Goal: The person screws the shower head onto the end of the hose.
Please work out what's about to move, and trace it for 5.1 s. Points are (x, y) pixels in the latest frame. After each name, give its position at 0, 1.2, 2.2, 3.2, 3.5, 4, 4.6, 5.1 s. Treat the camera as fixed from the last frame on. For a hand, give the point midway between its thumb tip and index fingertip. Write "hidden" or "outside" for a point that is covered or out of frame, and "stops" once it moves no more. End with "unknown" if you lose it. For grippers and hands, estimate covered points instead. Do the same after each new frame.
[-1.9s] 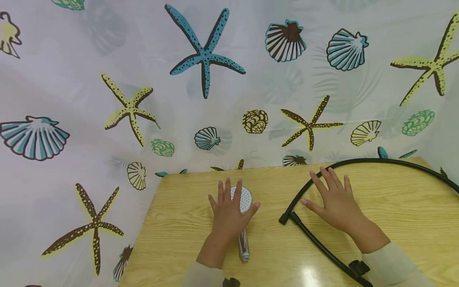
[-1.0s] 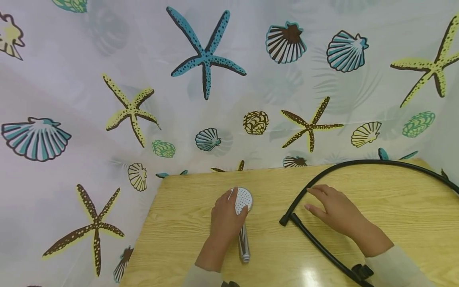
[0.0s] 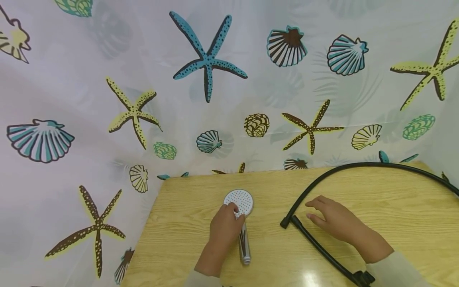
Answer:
left hand: (228, 207) (229, 213) (231, 220) stops
right hand: (286, 203) (282, 212) (282, 220) (283, 222) (283, 221) (284, 221) (284, 219) (285, 216)

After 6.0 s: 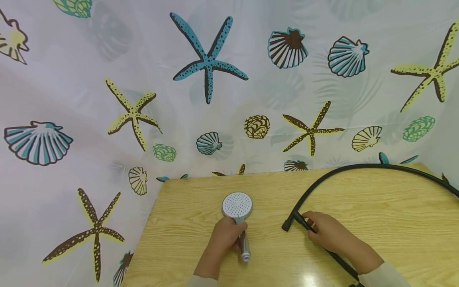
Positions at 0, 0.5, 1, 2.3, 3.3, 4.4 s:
chrome handheld shower head: (239, 216) (239, 215) (241, 214) (243, 212) (241, 209) (238, 201)
left hand: (230, 221) (231, 217) (232, 214) (234, 212) (232, 210) (232, 202)

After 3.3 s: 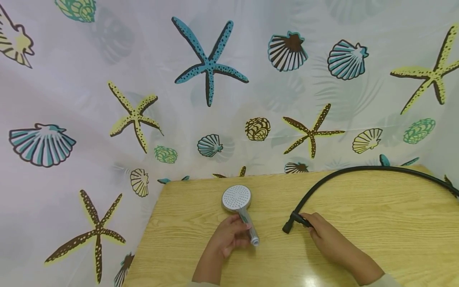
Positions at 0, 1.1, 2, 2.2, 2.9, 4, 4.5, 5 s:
chrome handheld shower head: (242, 210) (239, 203) (238, 200) (237, 200) (238, 200) stops
left hand: (233, 212) (233, 204) (232, 201) (233, 201) (234, 200) (238, 201) stops
right hand: (284, 213) (279, 213) (275, 215) (275, 216) (272, 218) (269, 224) stops

